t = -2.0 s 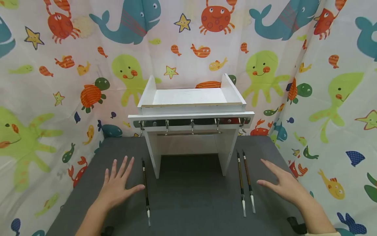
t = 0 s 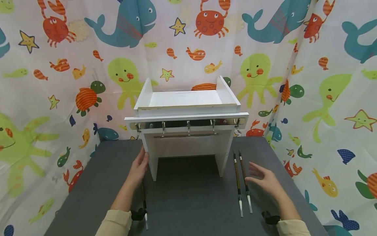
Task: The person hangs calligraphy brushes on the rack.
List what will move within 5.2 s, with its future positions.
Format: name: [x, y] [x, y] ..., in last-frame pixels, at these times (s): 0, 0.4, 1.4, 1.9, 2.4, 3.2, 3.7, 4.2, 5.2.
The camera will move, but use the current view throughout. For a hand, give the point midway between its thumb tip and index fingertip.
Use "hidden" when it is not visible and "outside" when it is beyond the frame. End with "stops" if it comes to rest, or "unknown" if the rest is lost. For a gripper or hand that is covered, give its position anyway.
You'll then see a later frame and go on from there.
brown calligraphy brush: [246, 182] [246, 182] [246, 182] [247, 181] [252, 179] [253, 172] [250, 167] [250, 163] [242, 166]
right hand: [247, 169] [246, 169] [245, 172] [249, 177] [251, 175] [251, 165] [248, 163] [248, 161] [240, 165]

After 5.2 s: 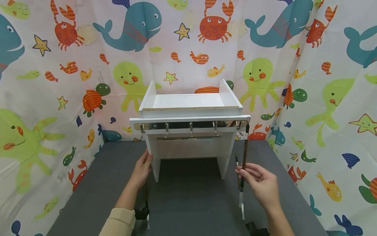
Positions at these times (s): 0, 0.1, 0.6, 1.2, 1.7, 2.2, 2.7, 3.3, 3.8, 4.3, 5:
brown calligraphy brush: [243, 168] [241, 168] [230, 171] [222, 179] [220, 177] [216, 172] [215, 165] [212, 162] stops
right hand: [241, 167] [239, 168] [229, 172] [221, 180] [219, 177] [216, 172] [218, 170] [232, 165] [237, 171] [240, 174] [241, 179]

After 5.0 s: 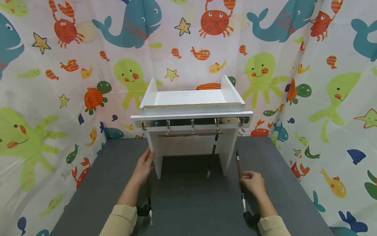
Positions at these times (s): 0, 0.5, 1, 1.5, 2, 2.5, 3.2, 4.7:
brown calligraphy brush: [241, 182] [240, 182] [240, 178] [241, 171] [243, 166] [237, 166] [212, 176] [196, 175]
right hand: [243, 176] [243, 174] [241, 170] [241, 165] [242, 164] [235, 166] [213, 175] [200, 173]

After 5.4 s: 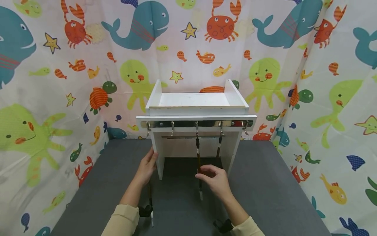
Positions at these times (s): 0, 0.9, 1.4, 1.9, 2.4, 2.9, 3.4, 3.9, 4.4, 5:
brown calligraphy brush: [151, 193] [151, 193] [151, 193] [151, 193] [151, 193] [151, 193] [151, 193] [149, 191] [147, 191] [144, 185]
left hand: [159, 147] [159, 147] [159, 147] [158, 147] [147, 153] [149, 168] [153, 175] [151, 177] [148, 178] [145, 172]
right hand: [200, 171] [234, 153] [239, 143] stops

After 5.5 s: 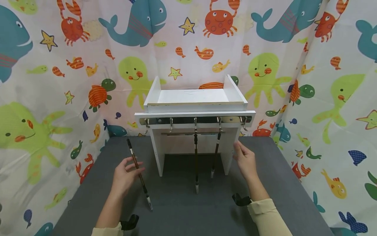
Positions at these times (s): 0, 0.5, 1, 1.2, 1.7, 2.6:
brown calligraphy brush: [140, 175] [137, 169] [149, 169] [157, 172] [164, 174] [167, 170]
left hand: [143, 162] [142, 158] [155, 160] [163, 162] [170, 163] [174, 162]

